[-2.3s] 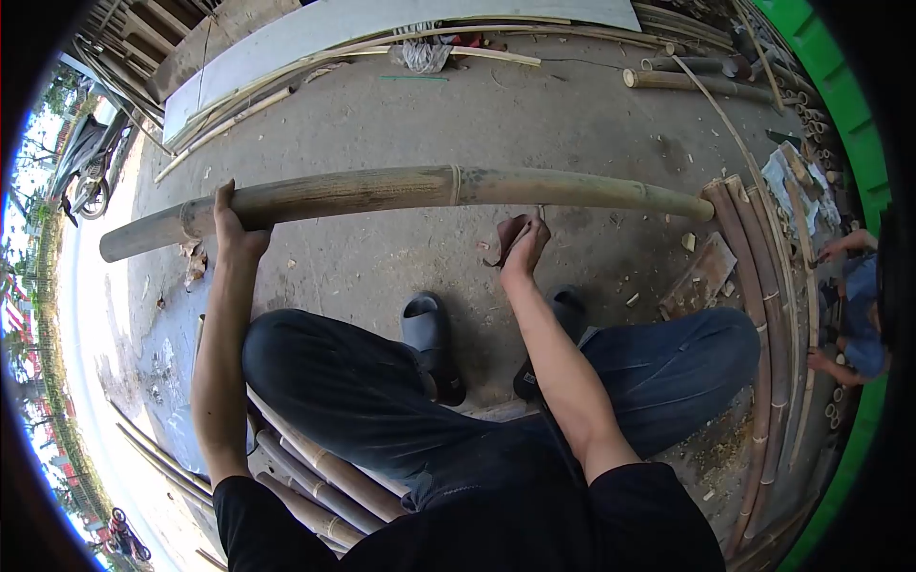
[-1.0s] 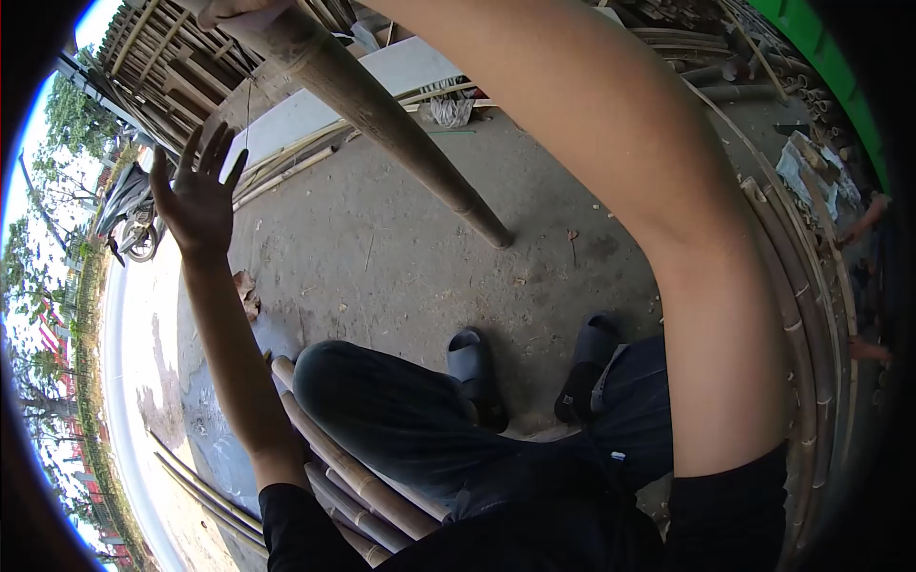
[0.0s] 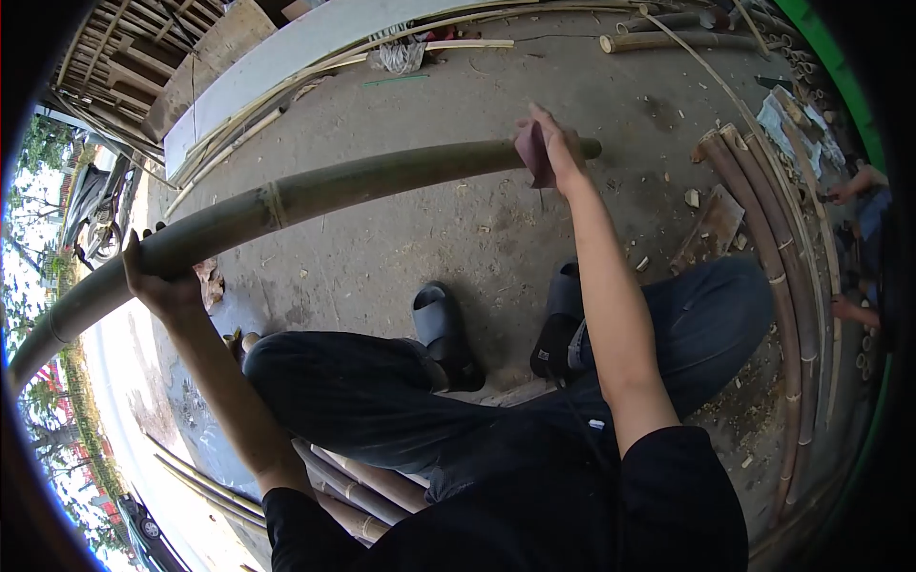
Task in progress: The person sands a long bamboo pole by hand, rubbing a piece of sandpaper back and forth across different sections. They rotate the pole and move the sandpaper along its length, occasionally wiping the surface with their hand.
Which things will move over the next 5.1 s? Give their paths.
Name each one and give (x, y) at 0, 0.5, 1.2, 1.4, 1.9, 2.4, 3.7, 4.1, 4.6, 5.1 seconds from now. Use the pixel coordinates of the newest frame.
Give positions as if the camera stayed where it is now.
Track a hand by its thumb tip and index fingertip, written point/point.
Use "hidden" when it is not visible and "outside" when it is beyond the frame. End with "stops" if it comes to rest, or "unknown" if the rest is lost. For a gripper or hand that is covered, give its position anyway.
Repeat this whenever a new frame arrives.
long green bamboo pole: (322, 192) (310, 206) (334, 206) (332, 212) (324, 217) (328, 216) (317, 230) (320, 224) stops
piece of sandpaper: (534, 152) (542, 153) (526, 197) (532, 195) (501, 197) (487, 197) (516, 194) (513, 191) (521, 194) (512, 192)
left hand: (129, 239)/(138, 232) (81, 255)/(96, 239) (204, 193)/(216, 179) (207, 200)/(214, 193) (209, 210)/(216, 203) (210, 208)/(215, 204) (209, 227)/(217, 217) stops
right hand: (534, 110)/(520, 121) (565, 130)/(533, 128) (495, 188)/(486, 184) (491, 192)/(484, 183) (498, 192)/(490, 188) (485, 197)/(484, 182) (514, 193)/(507, 187) stops

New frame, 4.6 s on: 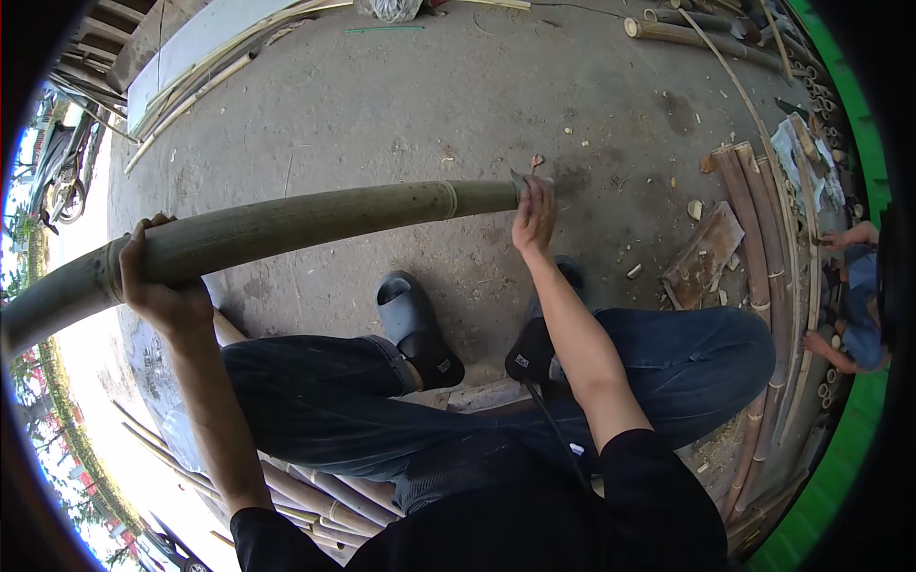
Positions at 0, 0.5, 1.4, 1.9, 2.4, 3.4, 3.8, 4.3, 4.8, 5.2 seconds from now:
long green bamboo pole: (275, 225) (279, 221) (265, 226) (287, 220) (279, 222) (278, 222) (273, 225) (255, 223) (298, 231) (319, 238)
piece of sandpaper: (521, 186) (512, 184) (419, 189) (462, 182) (475, 181) (417, 203) (440, 189) (413, 196) (411, 204) (398, 208)
left hand: (134, 240)/(148, 218) (135, 233)/(147, 215) (134, 240)/(146, 218) (134, 236)/(146, 217) (137, 230)/(149, 222) (149, 229)/(157, 224) (153, 229)/(157, 223) (147, 221)/(155, 213) (155, 230)/(155, 227) (153, 241)/(144, 232)
right hand: (511, 194)/(516, 175) (509, 191)/(510, 173) (436, 197)/(431, 177) (470, 208)/(479, 176) (460, 212)/(465, 178) (417, 223)/(414, 180) (439, 220)/(454, 171) (422, 176)/(414, 176) (418, 193)/(410, 176) (408, 206)/(401, 182)

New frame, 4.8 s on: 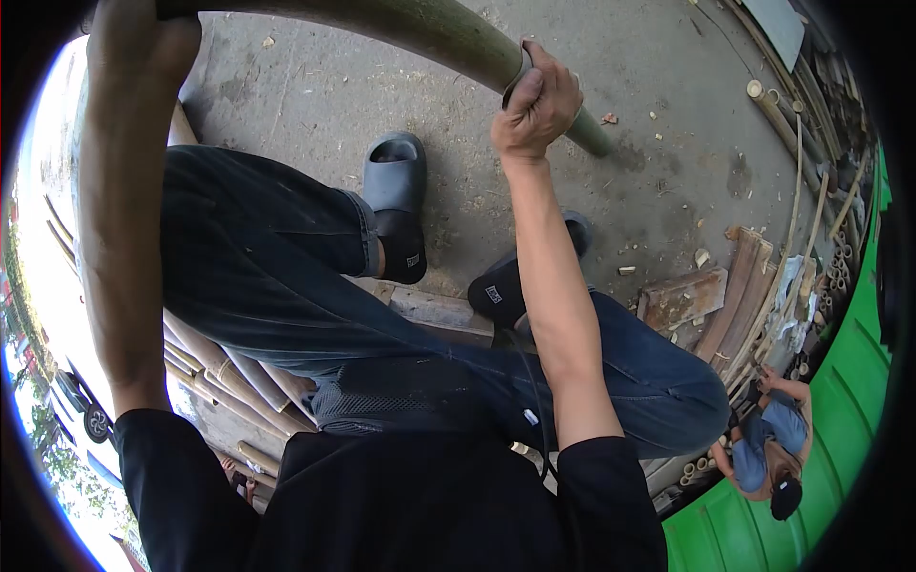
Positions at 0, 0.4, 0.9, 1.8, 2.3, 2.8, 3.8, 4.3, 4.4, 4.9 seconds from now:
long green bamboo pole: (386, 14) (424, 37) (377, 14) (382, 18) (385, 9) (377, 14) (358, 8) outside (368, 7) (367, 27)
piece of sandpaper: (515, 77) (509, 71) (518, 74) (619, 184) (610, 154) (611, 150) (595, 128) (569, 101) (591, 121) (605, 159)
right hand: (541, 73)/(530, 49) (531, 78)/(526, 48) (545, 85)/(530, 59) (604, 138)/(591, 132) (606, 140)/(591, 130) (607, 141)/(600, 134) (619, 122)/(605, 117) (574, 88)/(566, 81) (593, 109)/(587, 104) (584, 122)/(578, 120)

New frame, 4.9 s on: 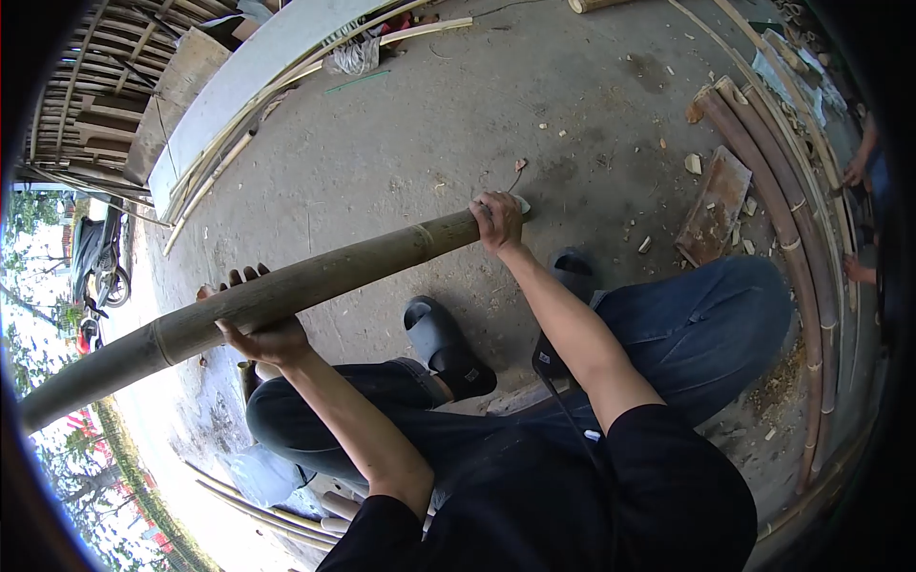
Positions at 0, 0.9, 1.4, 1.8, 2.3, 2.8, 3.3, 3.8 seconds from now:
long green bamboo pole: (301, 285) (286, 293) (278, 298) (278, 298) (291, 310) (298, 311) (307, 303) (299, 304)
piece of sandpaper: (515, 204) (496, 218) (501, 212) (385, 258) (493, 216) (479, 221) (505, 201) (487, 211)
left hand: (224, 319)/(225, 279) (243, 294)/(228, 283) (246, 295)/(229, 283) (239, 302)/(228, 281) (189, 360)/(183, 327) (193, 368)/(185, 333) (188, 364)/(183, 329) (188, 352)/(191, 332)
right hand: (473, 203)/(478, 202) (489, 224)/(490, 203) (497, 216)/(497, 201) (384, 252)/(381, 236) (480, 214)/(479, 207) (473, 221)/(477, 204) (477, 214)/(477, 202) (468, 217)/(469, 199)

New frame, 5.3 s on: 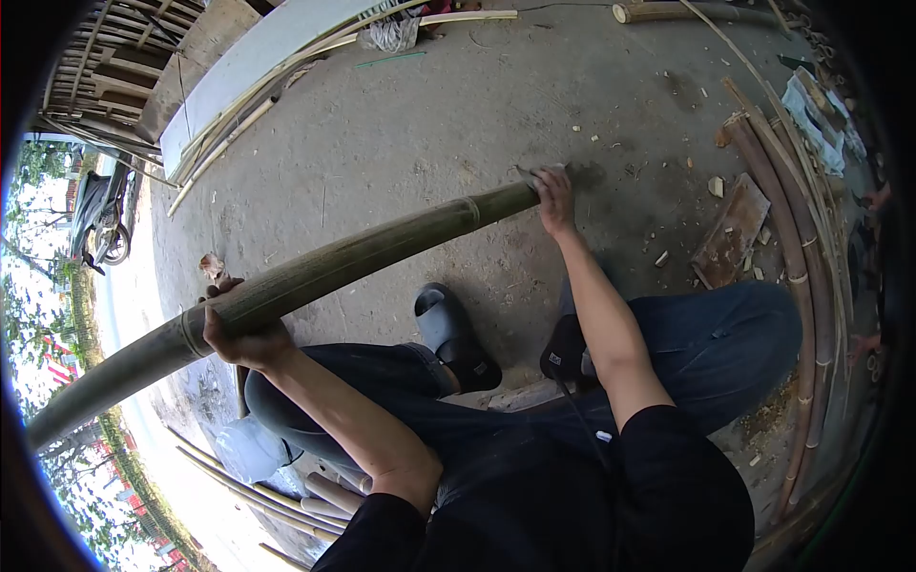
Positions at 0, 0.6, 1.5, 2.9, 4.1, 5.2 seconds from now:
piece of sandpaper: (534, 180) (532, 182) (465, 203) (465, 205) (447, 221) (433, 221)
left hand: (204, 314)/(208, 288) (212, 316)/(218, 290) (215, 312)/(221, 290) (217, 316)/(222, 294) (222, 312)/(227, 295) (222, 305)/(229, 292)
right hand: (530, 183)/(526, 170) (522, 190)/(521, 175) (469, 208)/(456, 195) (461, 199)/(468, 203) (449, 216)/(450, 201) (439, 238)/(435, 204)

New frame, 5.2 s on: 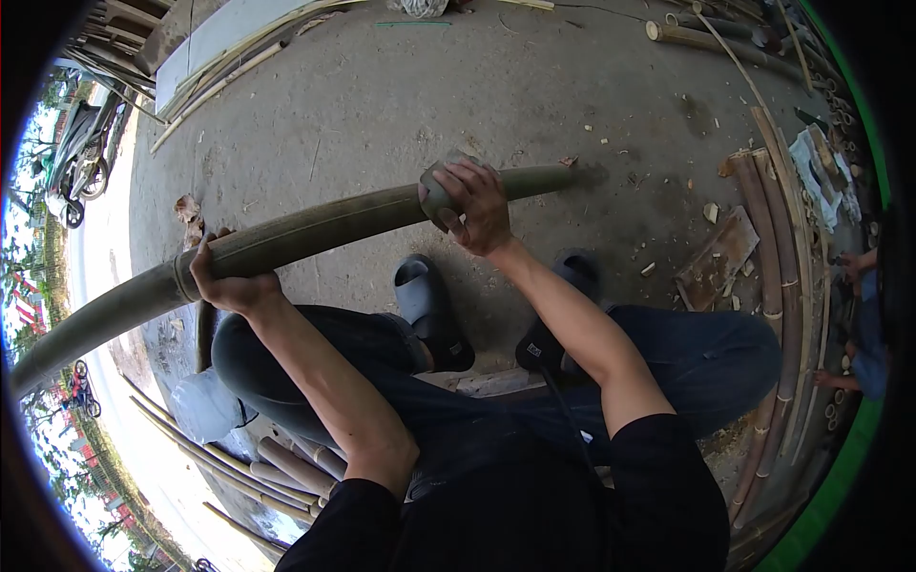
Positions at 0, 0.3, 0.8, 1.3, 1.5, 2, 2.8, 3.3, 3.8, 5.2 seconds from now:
piece of sandpaper: (441, 189) (561, 173) (528, 165) (416, 208) (481, 183) (439, 196) (533, 176) (472, 189) (463, 192) (469, 189)
left hand: (200, 248)/(209, 234) (193, 261)/(201, 242) (177, 290)/(167, 229) (179, 263)/(185, 238) (182, 257)/(187, 230) (184, 270)/(186, 231) (192, 266)/(198, 240) stops
right hand: (445, 208)/(446, 173) (550, 185)/(559, 163) (522, 167)/(528, 152) (425, 218)/(409, 189) (481, 191)/(475, 166) (448, 197)/(439, 178) (532, 177)/(527, 165) (478, 185)/(473, 168) (470, 183)/(465, 172) (471, 191)/(471, 168)

